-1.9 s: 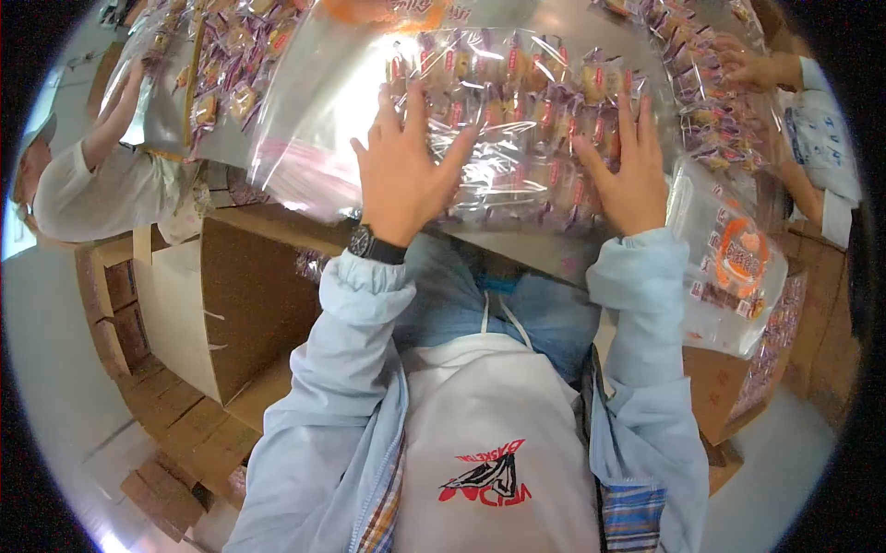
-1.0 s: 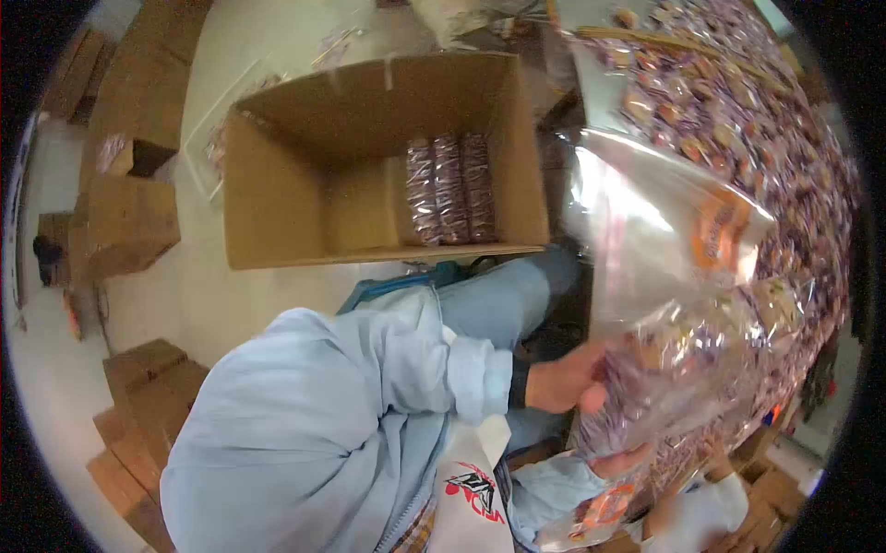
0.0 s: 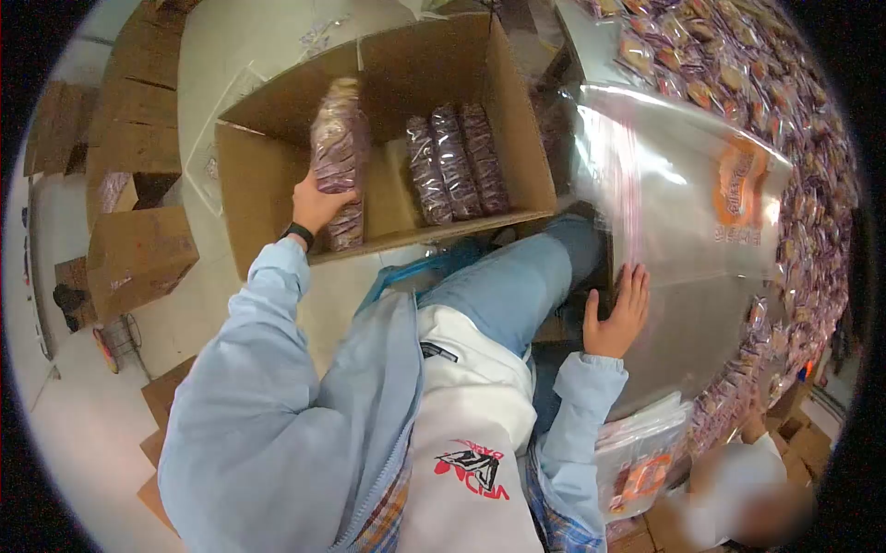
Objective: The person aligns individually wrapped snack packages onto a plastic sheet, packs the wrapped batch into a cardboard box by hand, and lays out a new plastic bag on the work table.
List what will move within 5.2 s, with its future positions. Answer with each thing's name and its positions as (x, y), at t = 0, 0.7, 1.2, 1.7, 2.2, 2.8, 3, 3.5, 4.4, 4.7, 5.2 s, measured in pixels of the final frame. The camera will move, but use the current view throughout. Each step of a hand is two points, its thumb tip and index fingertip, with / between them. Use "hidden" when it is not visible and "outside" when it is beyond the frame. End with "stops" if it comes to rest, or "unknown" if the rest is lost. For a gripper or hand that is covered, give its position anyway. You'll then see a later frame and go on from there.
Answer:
clear bag filled with wrapped snacks: (339, 162) (379, 182) (400, 179) (443, 171) stops
empty clear plastic bag with orange logo: (678, 187) (678, 187) (678, 187) (689, 183) (739, 204) hidden hidden (723, 372) (689, 344) (707, 377) (721, 361)
left hand: (353, 194)/(329, 159) (384, 170)/(362, 177) (404, 175)/(386, 175) (471, 122)/(473, 117) (653, 282)/(676, 260) (663, 265)/(709, 183) (809, 357)/(830, 209) (704, 321)/(706, 260) (618, 308)/(633, 288) (630, 372)/(660, 338) (800, 219)/(757, 260)
right hand: (598, 292)/(630, 264) (601, 293)/(650, 265) (604, 291)/(648, 265) (653, 284)/(660, 283) (747, 180)/(746, 178) unknown

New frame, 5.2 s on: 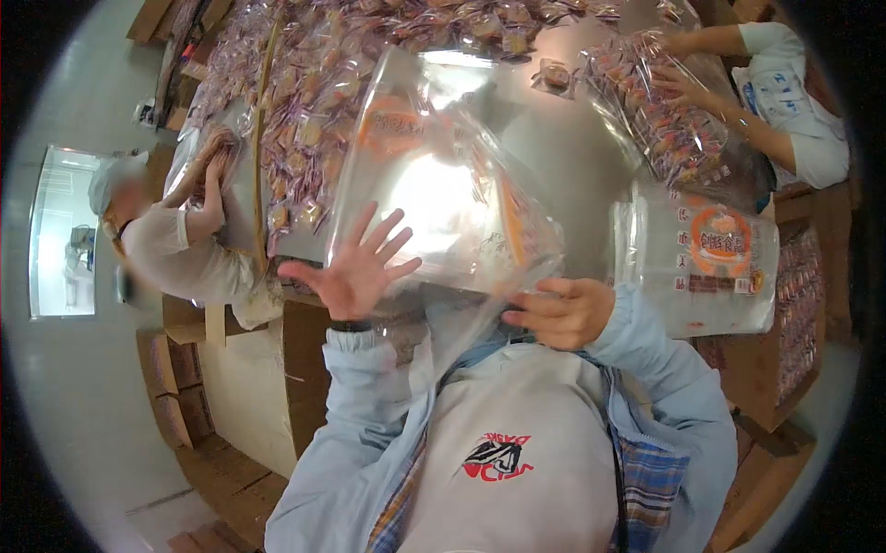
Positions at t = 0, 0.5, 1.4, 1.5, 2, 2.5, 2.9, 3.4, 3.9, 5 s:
empty clear plastic bag with orange logo: (478, 235) (529, 243) (490, 230) (492, 231) (510, 245) (497, 258) (431, 291) (483, 332) (445, 311) (528, 252)
left hand: (291, 266)/(383, 209) (418, 287)/(420, 260) (388, 318)/(368, 309) (388, 302)/(364, 288) (456, 232)/(455, 223) (406, 235)/(394, 230) (475, 279)/(480, 243) (354, 253)/(404, 234) (356, 242)/(349, 207) (383, 245)/(392, 240)
right hand: (551, 320)/(556, 322) (616, 273)/(613, 272) (545, 260)/(533, 238) (545, 258)/(535, 246) (570, 267)/(572, 245) (571, 273)/(593, 217) (513, 317)/(512, 260) (514, 369)/(504, 363) (526, 366)/(512, 362) (657, 233)/(646, 221)

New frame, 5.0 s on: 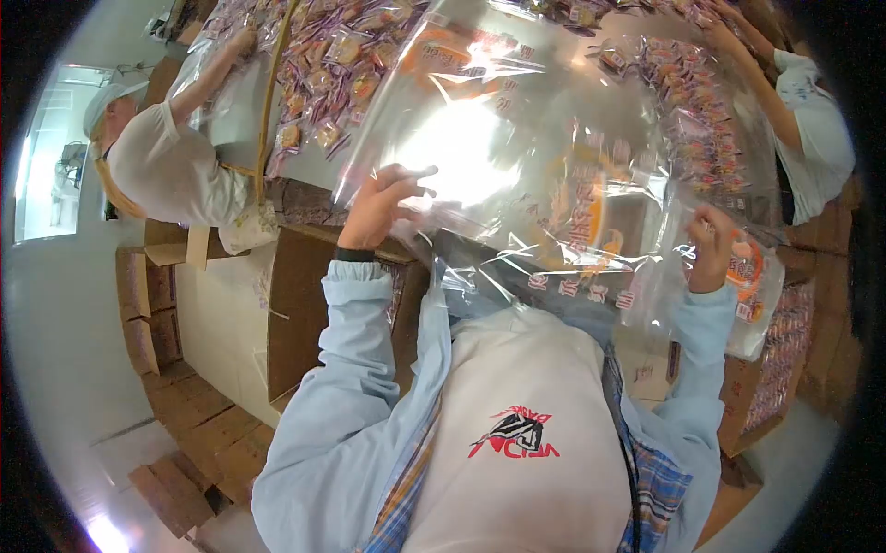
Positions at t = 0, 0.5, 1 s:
empty clear plastic bag with orange logo: (561, 221) (554, 194) (394, 257)
left hand: (416, 180)/(425, 177) (449, 224)/(436, 217) (499, 400)/(501, 302)
right hand: (692, 238)/(688, 223) (612, 252)/(616, 212) (490, 371)/(474, 201)

